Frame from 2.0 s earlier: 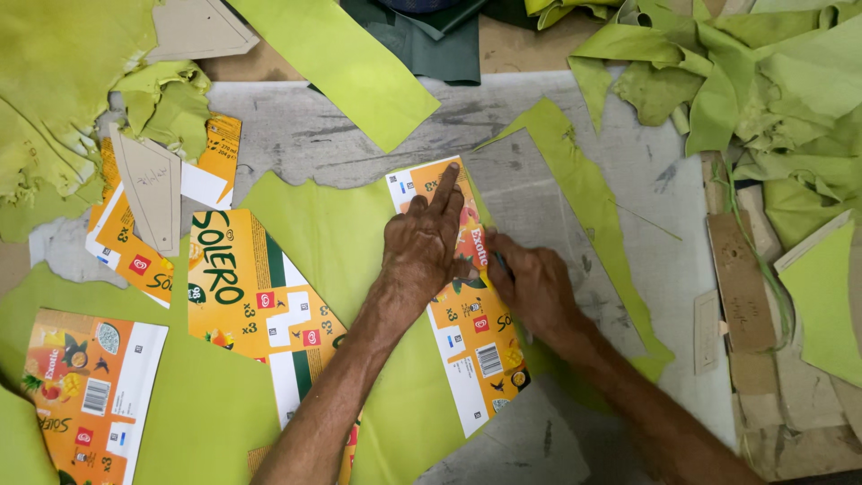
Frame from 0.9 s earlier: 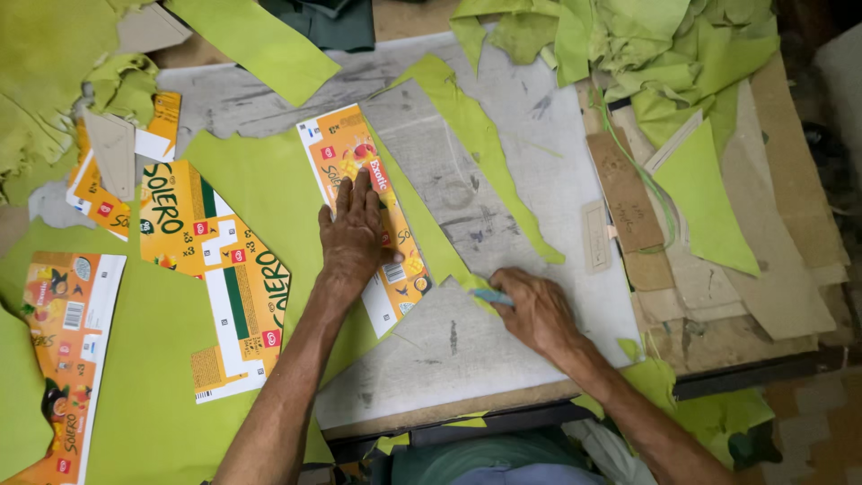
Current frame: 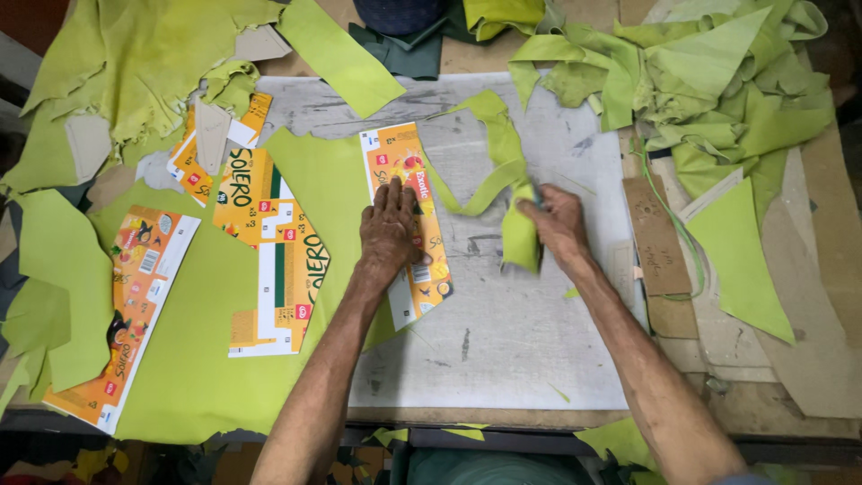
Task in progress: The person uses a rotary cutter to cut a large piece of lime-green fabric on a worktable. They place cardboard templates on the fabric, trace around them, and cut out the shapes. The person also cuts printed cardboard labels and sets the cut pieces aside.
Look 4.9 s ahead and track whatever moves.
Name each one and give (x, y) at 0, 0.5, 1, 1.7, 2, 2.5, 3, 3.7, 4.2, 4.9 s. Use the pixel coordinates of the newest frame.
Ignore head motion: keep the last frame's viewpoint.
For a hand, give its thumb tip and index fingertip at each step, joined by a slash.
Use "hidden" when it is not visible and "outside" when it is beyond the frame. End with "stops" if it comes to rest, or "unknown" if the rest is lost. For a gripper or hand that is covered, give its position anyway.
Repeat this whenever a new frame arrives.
teal utility knife: (537, 197) (489, 137) (475, 158) (457, 188) (450, 200) (377, 170) hidden hidden hidden (453, 326)
thin irregular lime-green offcut: (501, 162) (559, 132) stops
left hand: (426, 267)/(408, 188) (386, 205)/(392, 181) (380, 213)/(365, 142) (382, 214)/(376, 152) (391, 141)/(400, 137) (369, 147)/(400, 146) (403, 153)/(405, 151) (402, 211)/(419, 161) (394, 218)/(395, 208) (408, 263)/(399, 206)
right hand: (526, 201)/(529, 196) (471, 140)/(468, 103) (360, 122)/(340, 115) (454, 114)/(424, 101) (403, 163)/(408, 152) (342, 153)/(348, 143) (351, 214)/(355, 186) (395, 339)/(392, 295) (458, 372)/(433, 334) (453, 324)/(407, 323)

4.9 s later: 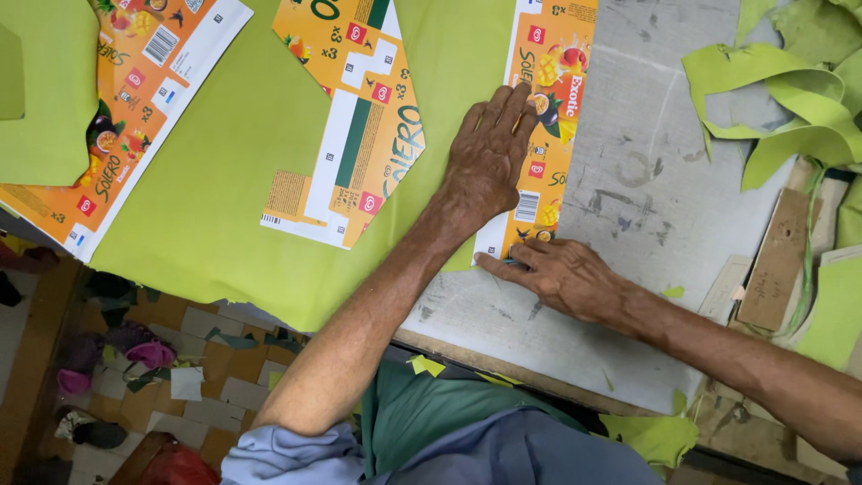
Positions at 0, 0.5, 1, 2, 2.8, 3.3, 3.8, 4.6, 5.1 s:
teal utility knife: (513, 261) (597, 256) (562, 207) (782, 205) stops
long narrow orange Solero cardboard template: (541, 124) (541, 124) (550, 124) outside stops
lime-green fabric panel with slanted end: hidden hidden hidden (526, 97) (600, 249) (610, 195) (625, 188) (618, 201) outside
long lime-green fabric panel: outside outside outside outside (712, 131) (656, 169) (636, 186) (641, 187) outside
left hand: (504, 184)/(528, 108) (495, 172)/(518, 122) (520, 181)/(479, 125) outside (669, 193)/(722, 129) (642, 92)/(646, 42) (644, 49)/(667, 9) (664, 68)/(659, 49) outside
right hand: (529, 277)/(482, 257) (619, 269)/(570, 244) (544, 225)/(561, 198) (531, 151)/(539, 171) (581, 257)/(628, 208) (618, 268)/(639, 252) (638, 267)/(675, 268) (626, 299)/(643, 300) (844, 451)/(859, 460)

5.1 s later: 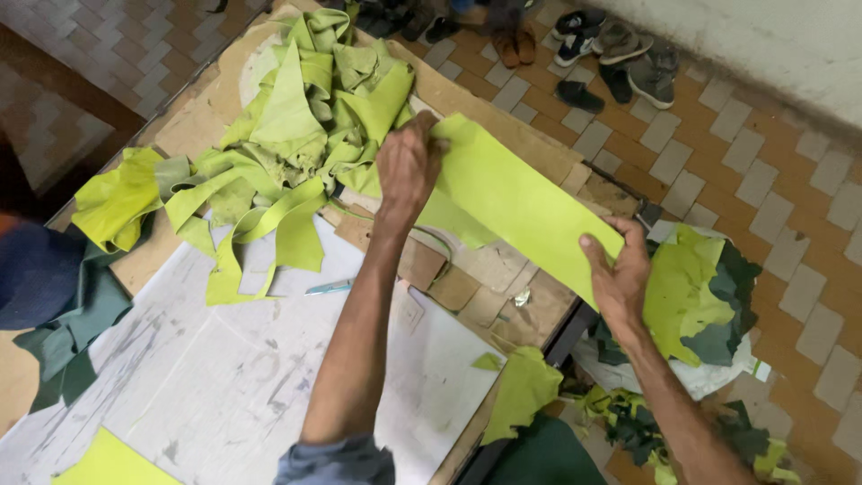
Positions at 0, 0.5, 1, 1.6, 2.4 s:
lime-green fabric panel with slanted end: (528, 205) (514, 168) hidden hidden hidden
long lime-green fabric panel: (531, 201) (513, 166) hidden hidden hidden
left hand: (439, 144)/(430, 129) (333, 317)/(315, 297) outside outside outside
right hand: (582, 242)/(599, 226) (559, 239)/(576, 205) (473, 282)/(470, 265) (367, 413)/(359, 407) outside

